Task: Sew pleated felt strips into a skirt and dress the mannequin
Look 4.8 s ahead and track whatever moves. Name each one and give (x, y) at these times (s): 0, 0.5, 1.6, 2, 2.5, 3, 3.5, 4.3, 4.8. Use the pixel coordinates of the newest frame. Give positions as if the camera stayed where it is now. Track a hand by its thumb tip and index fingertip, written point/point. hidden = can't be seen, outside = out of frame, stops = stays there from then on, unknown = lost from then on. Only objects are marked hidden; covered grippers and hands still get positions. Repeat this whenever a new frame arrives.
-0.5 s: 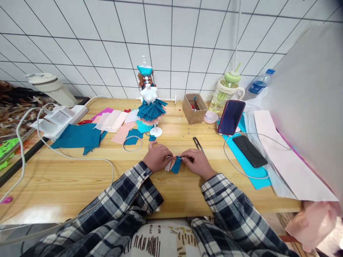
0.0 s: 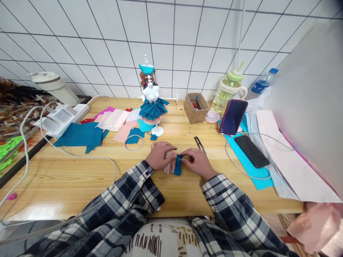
left hand: (176, 156)/(177, 151) (176, 161)/(176, 158) (176, 160)/(176, 159) (177, 160)/(176, 159) (176, 161)/(177, 159) stops

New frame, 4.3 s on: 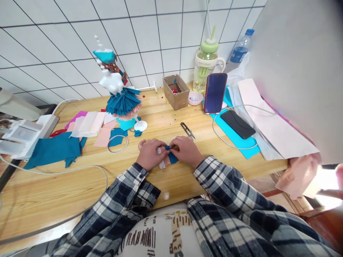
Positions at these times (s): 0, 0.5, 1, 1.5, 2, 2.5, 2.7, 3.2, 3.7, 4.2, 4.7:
pink and teal pleated strip: (168, 158) (168, 157) (167, 157) (168, 158) (168, 159) (171, 159) (171, 159) (164, 151) stops
left hand: (169, 151)/(166, 147) (167, 150)/(166, 148) (166, 150)/(166, 148) (167, 151)/(167, 150) (167, 152)/(167, 153) (167, 156)/(166, 158) (167, 159)/(167, 158) (145, 142)/(144, 131) (162, 153)/(162, 153) (162, 153)/(162, 154) (158, 152)/(159, 153)

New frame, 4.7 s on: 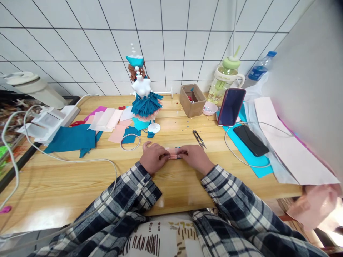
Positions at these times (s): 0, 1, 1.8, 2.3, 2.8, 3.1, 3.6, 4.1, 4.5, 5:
pink and teal pleated strip: (174, 153) (174, 152) (174, 162) (176, 163) (175, 161) (175, 161) (178, 161) (179, 162) (175, 142) (177, 157)
left hand: (169, 155)/(169, 156) (172, 155)/(172, 156) (177, 160)/(175, 155) (176, 159)/(174, 158) (173, 158)/(172, 158) (171, 160)/(172, 158) (171, 162)/(175, 163) (173, 163)/(174, 165) (162, 151)/(161, 138) (173, 158)/(173, 159)
right hand: (179, 155)/(177, 155) (178, 161)/(175, 153) (178, 156)/(175, 157) (178, 157)/(175, 157) (181, 157)/(177, 153) (182, 157)/(179, 156) (189, 161)/(178, 160) (178, 159)/(180, 159) (182, 147)/(183, 148) (180, 161)/(178, 155)

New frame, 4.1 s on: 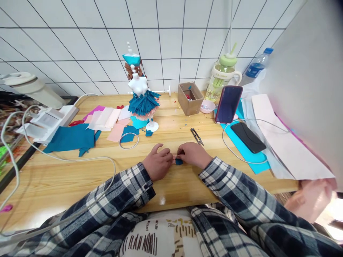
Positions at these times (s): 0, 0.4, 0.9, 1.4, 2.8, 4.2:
pink and teal pleated strip: (177, 160) (172, 140) (175, 155) (173, 156) stops
left hand: (172, 161)/(172, 163) (159, 149)/(159, 136) (171, 156)/(171, 157) (171, 158)/(169, 156) (171, 156)/(172, 156) (170, 156)/(169, 156)
right hand: (176, 157)/(179, 157) (180, 145)/(181, 146) (178, 159)/(176, 153) (179, 156)/(176, 155) (179, 156)/(177, 156) (180, 154)/(179, 154)

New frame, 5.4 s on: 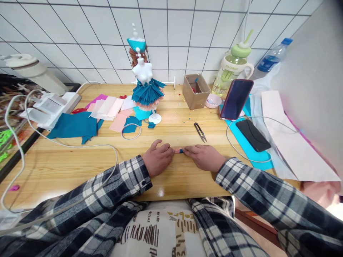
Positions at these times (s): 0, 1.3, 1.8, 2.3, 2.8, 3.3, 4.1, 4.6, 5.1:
pink and teal pleated strip: (178, 151) (177, 144) (176, 146) (169, 150) stops
thin white tape roll: (131, 131) (131, 131) (131, 131) (131, 131) (132, 134) (157, 139) (155, 140) (158, 143) (125, 131)
left hand: (172, 155)/(176, 153) (174, 147)/(174, 144) (176, 148)/(173, 144) (167, 142)/(168, 136) (133, 141)/(133, 142) (160, 150)/(160, 148) (161, 149)/(164, 145) (161, 150)/(164, 151) (131, 137)/(133, 133)
right hand: (193, 158)/(182, 152) (183, 145)/(180, 133) (183, 145)/(179, 139) (189, 140)/(186, 133) (194, 138)/(191, 133) (164, 149)/(163, 143) (168, 148)/(163, 138) (168, 147)/(164, 147) (173, 146)/(171, 147)

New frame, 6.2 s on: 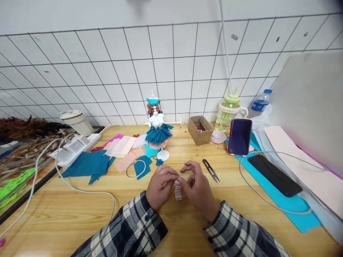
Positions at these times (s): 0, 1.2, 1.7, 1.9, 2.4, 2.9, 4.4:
left hand: (175, 177)/(182, 179) (176, 177)/(179, 177) (167, 177)/(176, 174) (171, 181)/(180, 173) (179, 177)/(183, 177) (178, 176)/(178, 177) (176, 174)/(181, 174)
right hand: (183, 177)/(185, 167) (179, 178)/(175, 177) (178, 181)/(172, 175) (180, 178)/(177, 175) (190, 166)/(194, 167) (205, 125)/(201, 121) (188, 164)/(185, 161)

